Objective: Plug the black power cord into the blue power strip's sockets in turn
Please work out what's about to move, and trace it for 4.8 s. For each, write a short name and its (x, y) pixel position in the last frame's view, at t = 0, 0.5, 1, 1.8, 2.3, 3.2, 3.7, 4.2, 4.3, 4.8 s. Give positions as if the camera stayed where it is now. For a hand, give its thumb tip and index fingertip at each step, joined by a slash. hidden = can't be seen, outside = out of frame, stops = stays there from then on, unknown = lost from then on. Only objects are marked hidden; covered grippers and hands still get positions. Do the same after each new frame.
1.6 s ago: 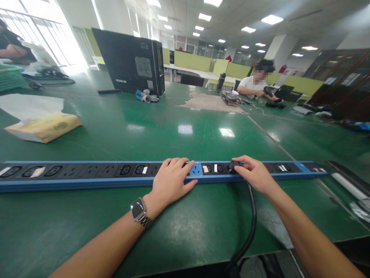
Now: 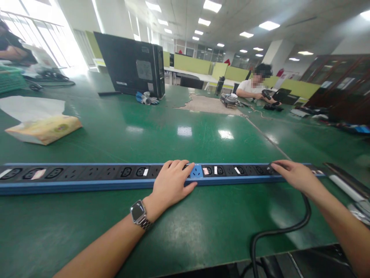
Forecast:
black power cord with plug: (274, 169) (275, 167) (270, 168) (266, 170) (304, 148) (296, 166) stops
right hand: (272, 164)/(272, 166) (268, 164)/(274, 171) (264, 164)/(271, 169) (262, 164)/(270, 170) (289, 145)/(298, 151) (286, 161)/(295, 166) (287, 160)/(297, 167) (291, 160)/(298, 169) (291, 160)/(297, 170) (288, 162)/(298, 168)

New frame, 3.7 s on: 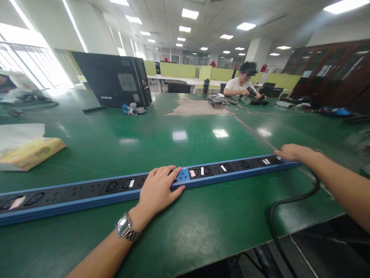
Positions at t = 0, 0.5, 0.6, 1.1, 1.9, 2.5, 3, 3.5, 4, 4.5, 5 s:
black power cord with plug: (282, 157) (284, 157) (284, 157) (282, 158) (280, 159) (279, 156) (283, 158) (278, 159) (275, 158) (257, 163) (257, 163)
right hand: (273, 151)/(284, 156) (277, 151)/(285, 159) (277, 151)/(284, 159) (274, 153)/(284, 158) (273, 155)/(284, 159) (271, 155)/(277, 159) (276, 154)/(282, 159) (271, 155)/(278, 158) (267, 151)/(274, 159) (250, 159)/(260, 163) (250, 160)/(261, 162)

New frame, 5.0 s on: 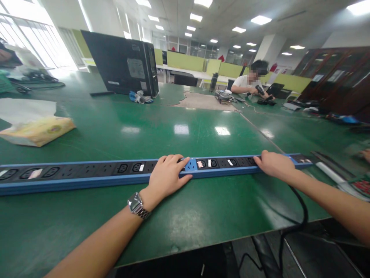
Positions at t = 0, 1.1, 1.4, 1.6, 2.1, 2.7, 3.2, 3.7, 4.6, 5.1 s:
black power cord with plug: (261, 160) (263, 159) (270, 160) (272, 160) (253, 145) (230, 160) (227, 162) stops
left hand: (190, 175)/(189, 159) (192, 175)/(190, 160) (192, 175)/(189, 159) (192, 175)/(190, 160) (192, 175)/(190, 160) (192, 175)/(190, 160) (192, 176)/(190, 160) (203, 181)/(202, 173) (235, 173)/(235, 175) (235, 167)/(236, 172)
right hand: (255, 156)/(265, 160) (256, 156)/(265, 162) (263, 155)/(266, 159) (265, 154)/(266, 159) (246, 139)/(249, 149) (220, 153)/(230, 160) (218, 153)/(231, 164) (219, 155)/(226, 160) (221, 140)/(220, 151) (224, 142)/(223, 150)

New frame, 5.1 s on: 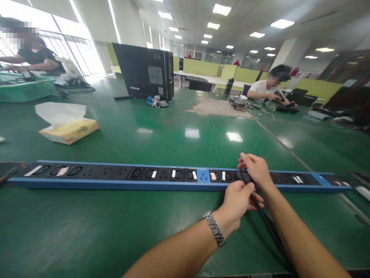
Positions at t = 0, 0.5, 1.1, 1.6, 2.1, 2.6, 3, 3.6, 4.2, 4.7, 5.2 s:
black power cord with plug: (243, 177) (249, 159) (203, 174) (205, 174) (203, 178) (205, 178) (207, 178) (206, 176) (195, 164) (155, 163) (163, 174)
left hand: (254, 185)/(255, 190) (256, 157)/(264, 178) (209, 175)/(203, 197) (213, 168)/(206, 165) (223, 166)/(211, 169) (224, 165)/(212, 167) (224, 159)/(216, 165) (203, 181)/(209, 170) (192, 164)/(193, 152) (160, 166)/(159, 157) (169, 179)/(168, 169)
right hand: (241, 153)/(239, 162) (242, 156)/(241, 165) (239, 156)/(238, 165) (239, 157)/(238, 165) (238, 157)/(239, 167) (238, 158)/(239, 168) (237, 158)/(237, 166) (234, 160)/(236, 167) stops

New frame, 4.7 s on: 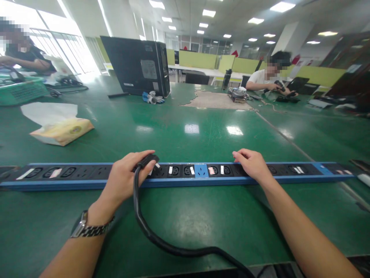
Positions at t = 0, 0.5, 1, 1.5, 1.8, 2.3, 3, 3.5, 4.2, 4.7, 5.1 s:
black power cord with plug: (150, 161) (159, 171) (162, 171) (162, 171) (159, 173) (184, 171) (201, 169) (203, 170) stops
left hand: (155, 163)/(154, 154) (166, 176)/(165, 166) (169, 172)/(167, 166) (168, 175)/(168, 164) (161, 178)/(164, 165) (181, 176)/(185, 165) (199, 174)/(202, 163) (198, 175)/(205, 164) (209, 165)/(208, 162) (199, 155)/(200, 162) (196, 160)/(192, 168)
right hand: (233, 153)/(235, 161) (233, 154)/(235, 162) (232, 154)/(234, 162) (232, 154)/(234, 162) (233, 154)/(234, 162) (232, 154)/(234, 162) (231, 155)/(233, 163) (231, 155)/(233, 163) (231, 155)/(232, 162) (212, 166)/(213, 181) (199, 178)/(206, 193)

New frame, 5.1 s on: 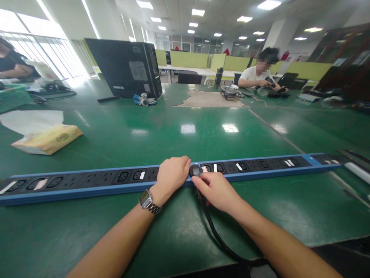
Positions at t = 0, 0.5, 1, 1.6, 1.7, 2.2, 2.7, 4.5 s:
black power cord with plug: (195, 171) (213, 155) (235, 164) (232, 168) (233, 167) (233, 167) (232, 167) hidden
left hand: (189, 161)/(186, 168) (190, 161)/(187, 169) (189, 161)/(186, 168) (190, 161)/(186, 169) (190, 161)/(186, 168) (191, 161)/(187, 168) (198, 164)/(189, 169) (197, 164)/(189, 169)
right hand: (192, 178)/(200, 193) (218, 159)/(212, 171) (239, 161)/(243, 176) (236, 167)/(238, 183) (236, 168)/(239, 184) (236, 168)/(240, 184) (234, 165)/(234, 180) unknown

